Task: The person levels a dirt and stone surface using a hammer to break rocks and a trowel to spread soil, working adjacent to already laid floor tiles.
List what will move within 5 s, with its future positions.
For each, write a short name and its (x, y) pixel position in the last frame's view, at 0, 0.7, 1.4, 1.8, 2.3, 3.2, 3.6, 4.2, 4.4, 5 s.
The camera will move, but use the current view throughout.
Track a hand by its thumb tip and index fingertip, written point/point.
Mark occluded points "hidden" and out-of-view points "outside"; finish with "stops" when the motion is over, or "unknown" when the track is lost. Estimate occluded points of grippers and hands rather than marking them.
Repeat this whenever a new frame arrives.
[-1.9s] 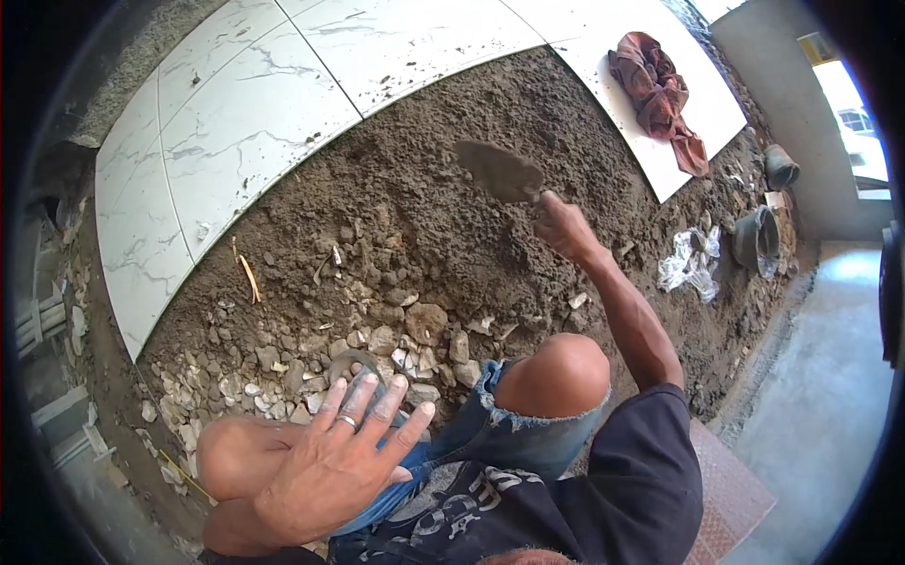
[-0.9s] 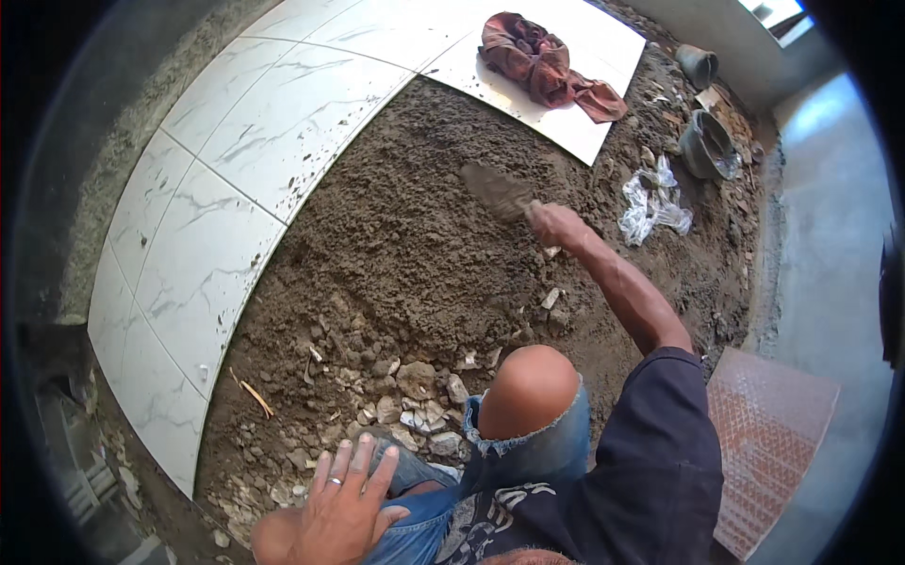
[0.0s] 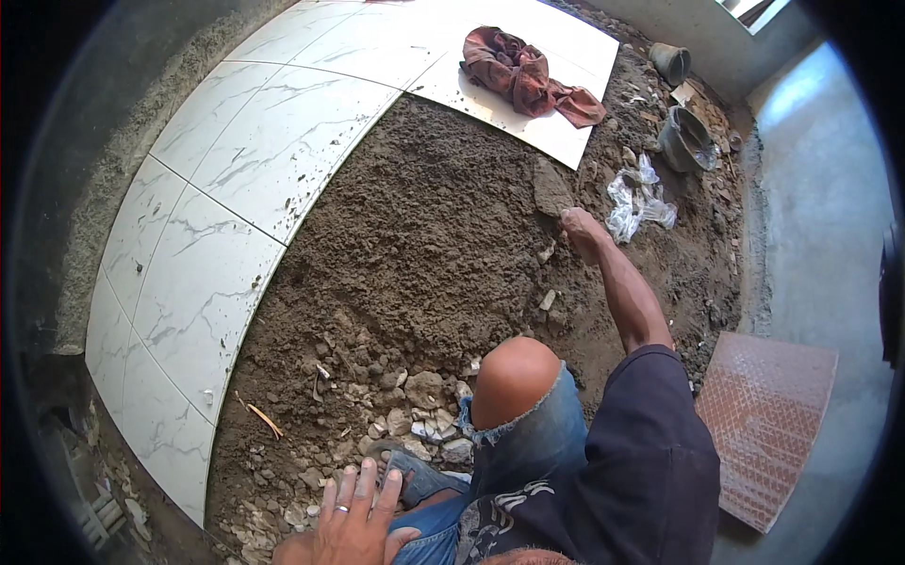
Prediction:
pointed trowel with wooden handle: (554, 198) (517, 166) (495, 182) (464, 172) (526, 180) (518, 156) (477, 139) (549, 172) (527, 162) (539, 140)
right hand: (565, 216)/(572, 229) (515, 190)/(516, 192) (491, 190)/(482, 199) (481, 193)/(489, 207) (545, 203)/(561, 202) (532, 169)/(544, 180) (490, 154)/(494, 172) (559, 182)/(572, 194) (543, 173)/(556, 185) (570, 142)/(574, 140)

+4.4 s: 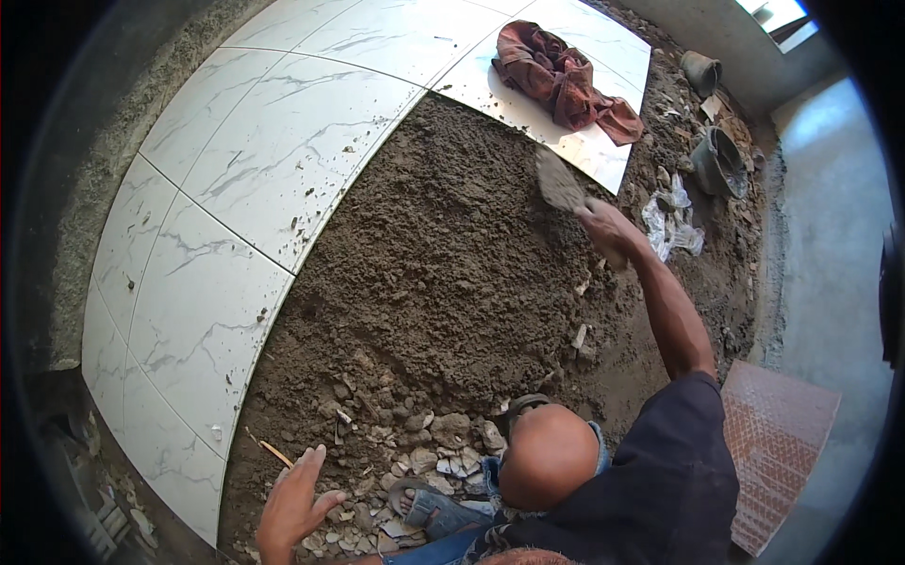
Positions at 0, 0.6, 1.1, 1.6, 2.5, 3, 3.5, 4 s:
pointed trowel with wooden handle: (564, 189) (573, 159) (606, 223) (490, 171) (584, 216) (451, 158) (482, 150) (475, 122)
right hand: (583, 204)/(593, 216) (607, 165)/(610, 163) (624, 241)/(626, 258) (508, 188)/(518, 200) (578, 228)/(574, 241) (460, 176)/(468, 190) (513, 155)/(522, 154) (488, 130)/(500, 134)

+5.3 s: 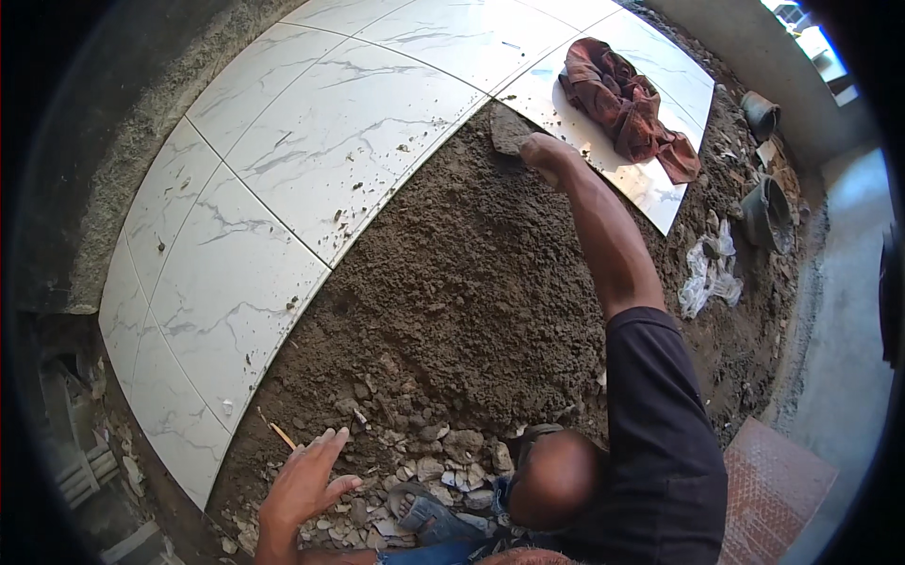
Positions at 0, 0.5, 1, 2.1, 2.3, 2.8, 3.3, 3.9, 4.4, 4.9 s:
pointed trowel with wooden handle: (512, 137) (539, 156) (538, 204) (349, 350) (374, 345) (645, 294) (658, 277) (657, 226) (672, 216) (584, 317)
right hand: (524, 165)/(531, 165) (552, 176)/(561, 193) (564, 231)/(575, 227) (380, 378)/(394, 368) (405, 378)/(418, 369) (641, 328)/(637, 329) (667, 301)/(664, 312) (665, 247)/(661, 258) (668, 237)/(664, 249) (585, 367)/(580, 360)

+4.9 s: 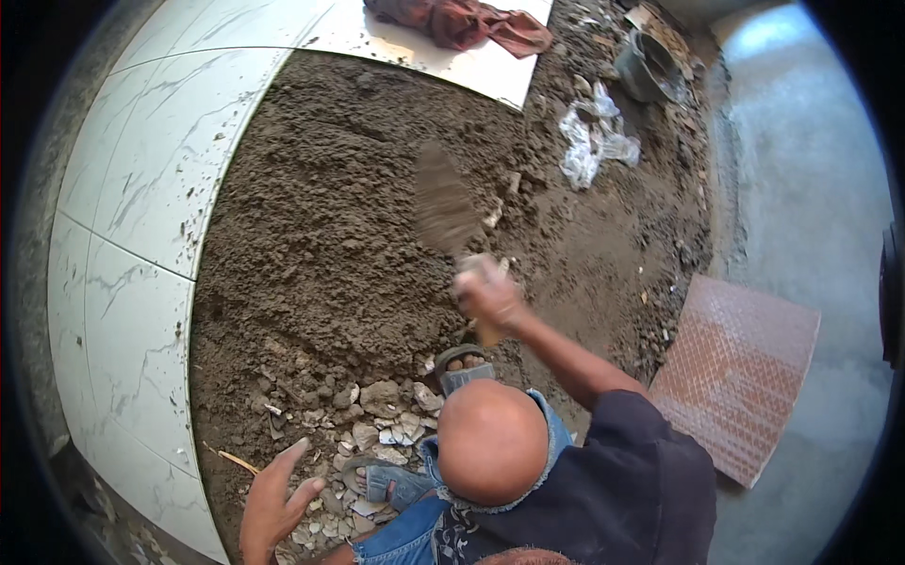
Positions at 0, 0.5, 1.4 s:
pointed trowel with wooden handle: (450, 219) (313, 299) (366, 271)
left hand: (323, 483)/(302, 440) (354, 398)/(354, 390) (376, 321)/(390, 333)
right hand: (467, 272)/(465, 267) (426, 285)/(424, 279) (406, 208)/(402, 199)

